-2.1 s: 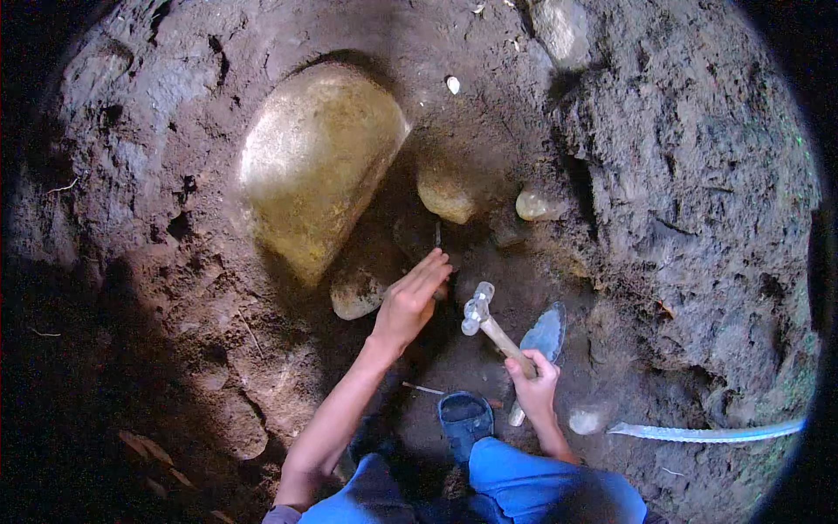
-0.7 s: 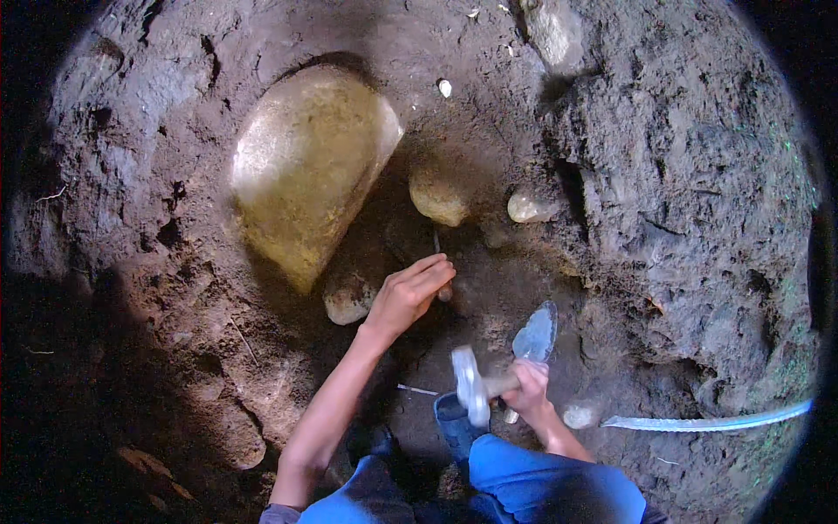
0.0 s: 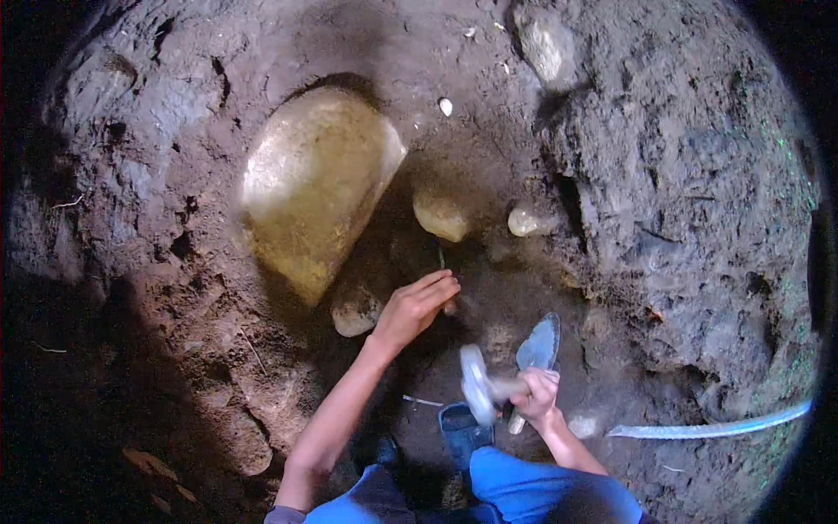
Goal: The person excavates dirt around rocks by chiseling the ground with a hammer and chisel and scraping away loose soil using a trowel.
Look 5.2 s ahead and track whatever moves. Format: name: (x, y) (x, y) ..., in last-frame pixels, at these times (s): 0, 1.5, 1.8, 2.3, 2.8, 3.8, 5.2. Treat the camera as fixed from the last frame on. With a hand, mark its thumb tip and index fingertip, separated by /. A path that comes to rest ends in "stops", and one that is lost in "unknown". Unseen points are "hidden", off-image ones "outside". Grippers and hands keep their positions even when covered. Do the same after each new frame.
ball-peen hammer with wooden handle: (499, 388) (490, 354) (497, 346) (507, 346) (494, 334) (489, 340) (492, 333)
chisel with brown handle: (445, 279) (418, 276) (420, 281) (412, 282) (414, 276) (417, 276) (418, 283)
left hand: (435, 301)/(455, 285) (419, 282)/(409, 284) (424, 289)/(414, 293) (415, 286)/(404, 287) (420, 279)/(407, 281) (419, 282)/(408, 283) (420, 291)/(410, 294)
right hand: (500, 395)/(517, 380) (496, 374)/(514, 367) (499, 370)/(515, 362) (511, 367)/(520, 364) (497, 357)/(506, 355) (495, 363)/(503, 363) (496, 358)/(498, 363)

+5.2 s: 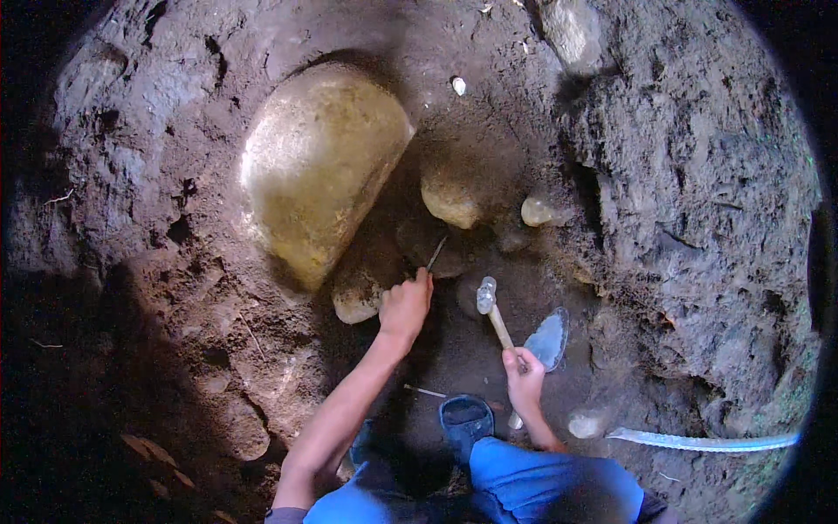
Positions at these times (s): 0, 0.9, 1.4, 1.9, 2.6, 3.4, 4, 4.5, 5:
ball-peen hammer with wooden handle: (500, 326) (503, 323) (501, 324) (496, 325) (506, 321) (479, 357) (487, 414) (467, 400) (488, 362)
chisel with brown handle: (427, 270) (438, 273) (437, 270) (440, 277) (439, 279) (450, 272) (457, 273) stops
left hand: (429, 278)/(418, 281) (439, 278)/(431, 286) (439, 272)/(430, 280) (440, 283)/(434, 289) (446, 298)/(430, 275) (436, 302)/(455, 279) (442, 301)/(463, 284) stops
right hand: (503, 353)/(505, 358) (507, 352)/(506, 356) (504, 351)/(503, 356) (501, 351)/(501, 356) (507, 350)/(507, 353) (489, 381)/(506, 371) (491, 408)/(512, 386) (485, 413)/(513, 397) (501, 377)/(522, 372)

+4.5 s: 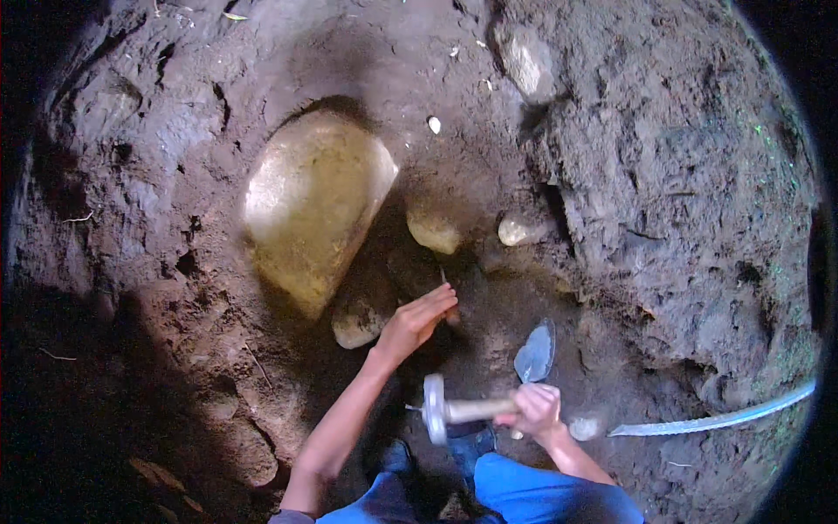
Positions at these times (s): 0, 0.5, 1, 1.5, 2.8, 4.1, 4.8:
ball-peen hammer with wooden handle: (469, 410) (485, 374) (486, 350) (530, 362) (513, 362) (495, 374) (493, 367)
chisel with brown handle: (446, 291) (447, 295) (444, 291) (446, 292) (420, 291) (417, 282) (414, 276)
left hand: (438, 315)/(453, 299) (439, 321)/(454, 306) (436, 320)/(450, 304) (457, 327)/(445, 303) (422, 299)/(410, 301) (418, 294)/(411, 277) (416, 290)/(405, 267)
right hand: (487, 420)/(512, 403) (498, 385)/(518, 380) (501, 372)/(522, 370) (532, 376)/(533, 368) (518, 383)/(526, 379) (504, 395)/(516, 389) (498, 390)/(513, 381)

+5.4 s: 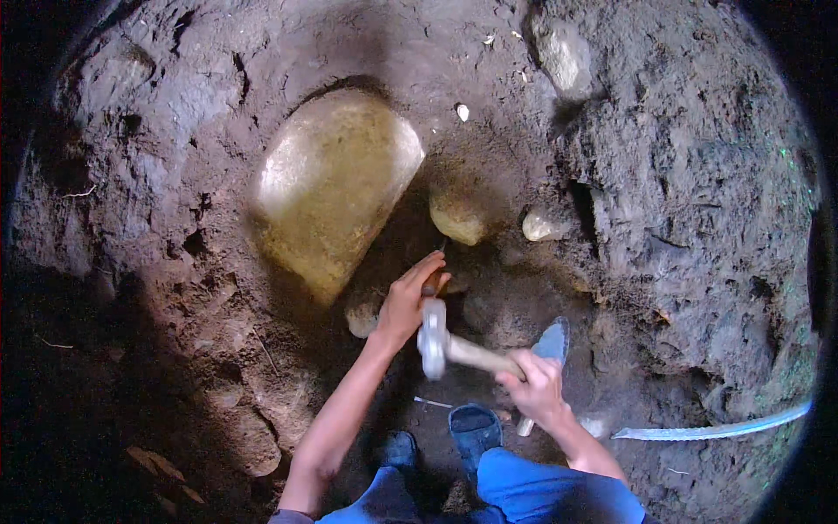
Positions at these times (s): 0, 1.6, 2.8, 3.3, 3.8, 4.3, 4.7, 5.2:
ball-peen hammer with wooden handle: (469, 354) (496, 383) (532, 322) (521, 327) (534, 337) (523, 335) stops
chisel with brown handle: (437, 263) (446, 264) (416, 272) (441, 313) (446, 311) (440, 294) (442, 282) (437, 292)
left hand: (444, 282)/(441, 259) (454, 277)/(449, 257) (422, 281)/(410, 283) (439, 322)/(436, 313) (442, 315)/(437, 308) (437, 305)/(432, 297) (430, 306)/(433, 284) (435, 305)/(430, 290)
right hand: (490, 375)/(506, 360) (500, 371)/(517, 352) (535, 345)/(542, 340) (530, 352)/(539, 351) (536, 369)/(533, 373) (527, 365)/(525, 368) stops

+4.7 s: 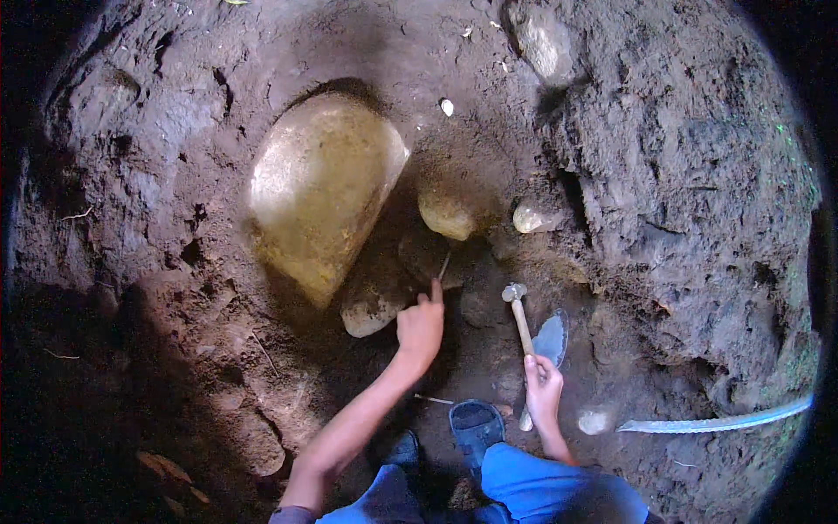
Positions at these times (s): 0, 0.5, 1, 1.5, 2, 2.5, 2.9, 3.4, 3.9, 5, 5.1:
ball-peen hammer with wooden handle: (522, 326) (523, 331) (525, 336) (526, 341) (536, 339) (535, 348) (520, 398) (485, 400) (499, 400) (523, 347) (540, 376)
chisel with brown handle: (439, 280) (433, 291) (433, 287) (452, 282) (455, 284) (458, 282) (465, 282) (463, 283) (467, 286) (475, 282) (479, 283)
left hand: (427, 304)/(430, 282) (432, 303)/(426, 289) (430, 306)/(427, 285) (451, 313)/(453, 302) (452, 309)/(455, 295) (459, 300)/(462, 285) (469, 302)/(471, 288) (460, 307)/(471, 292) (459, 306)/(477, 293) (473, 302)/(486, 290) (471, 300)/(486, 289)
right hand: (528, 360)/(527, 362) (530, 365)/(528, 366) (530, 370)/(530, 371) (534, 374)/(533, 374) (539, 371)/(539, 371) (533, 376)/(534, 380) (515, 396)/(529, 386) (507, 399)/(530, 381) (520, 396)/(540, 376) (532, 372)/(556, 366) (540, 381)/(560, 372)

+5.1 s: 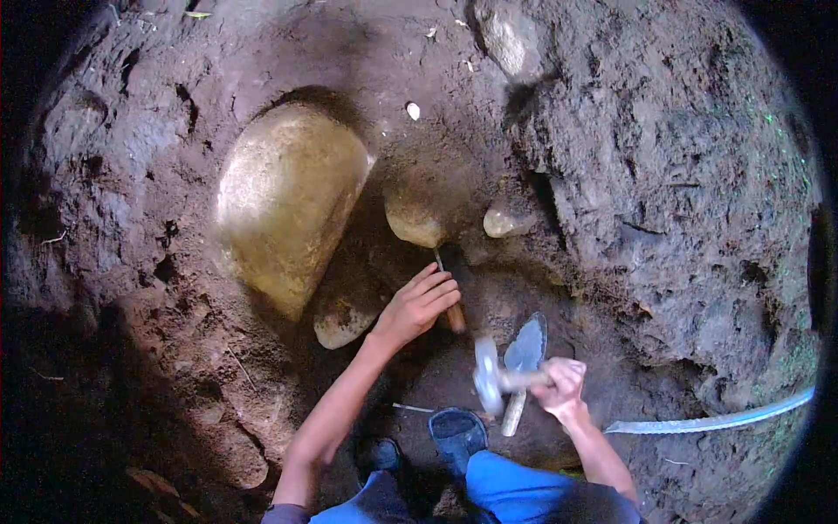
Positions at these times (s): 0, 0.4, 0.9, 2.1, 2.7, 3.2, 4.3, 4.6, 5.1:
ball-peen hammer with wooden handle: (516, 380) (487, 367) (491, 373) (527, 358) (514, 327) (534, 335) stops
chisel with brown handle: (448, 288) (439, 290) (440, 290) (390, 378) (390, 294) (363, 307) (381, 325) (475, 301) (594, 410)
small dark dirt-covered stone: hidden hidden hidden hidden hidden hidden (492, 350) (590, 395) hidden
left hand: (440, 306)/(455, 295) (432, 308)/(445, 295) (434, 309)/(448, 297) (420, 391)/(402, 404) (430, 328)/(408, 315) (377, 342)/(373, 330) (396, 358)/(395, 344) (470, 349)/(478, 330) (565, 443)/(584, 434)
right hand: (516, 386)/(537, 376) (508, 391)/(535, 374) (512, 383)/(538, 370) (525, 377)/(542, 369) (522, 357)/(537, 352) (428, 294)/(447, 273) (476, 360)/(498, 336) (577, 417)/(597, 379) (608, 480)/(622, 458)

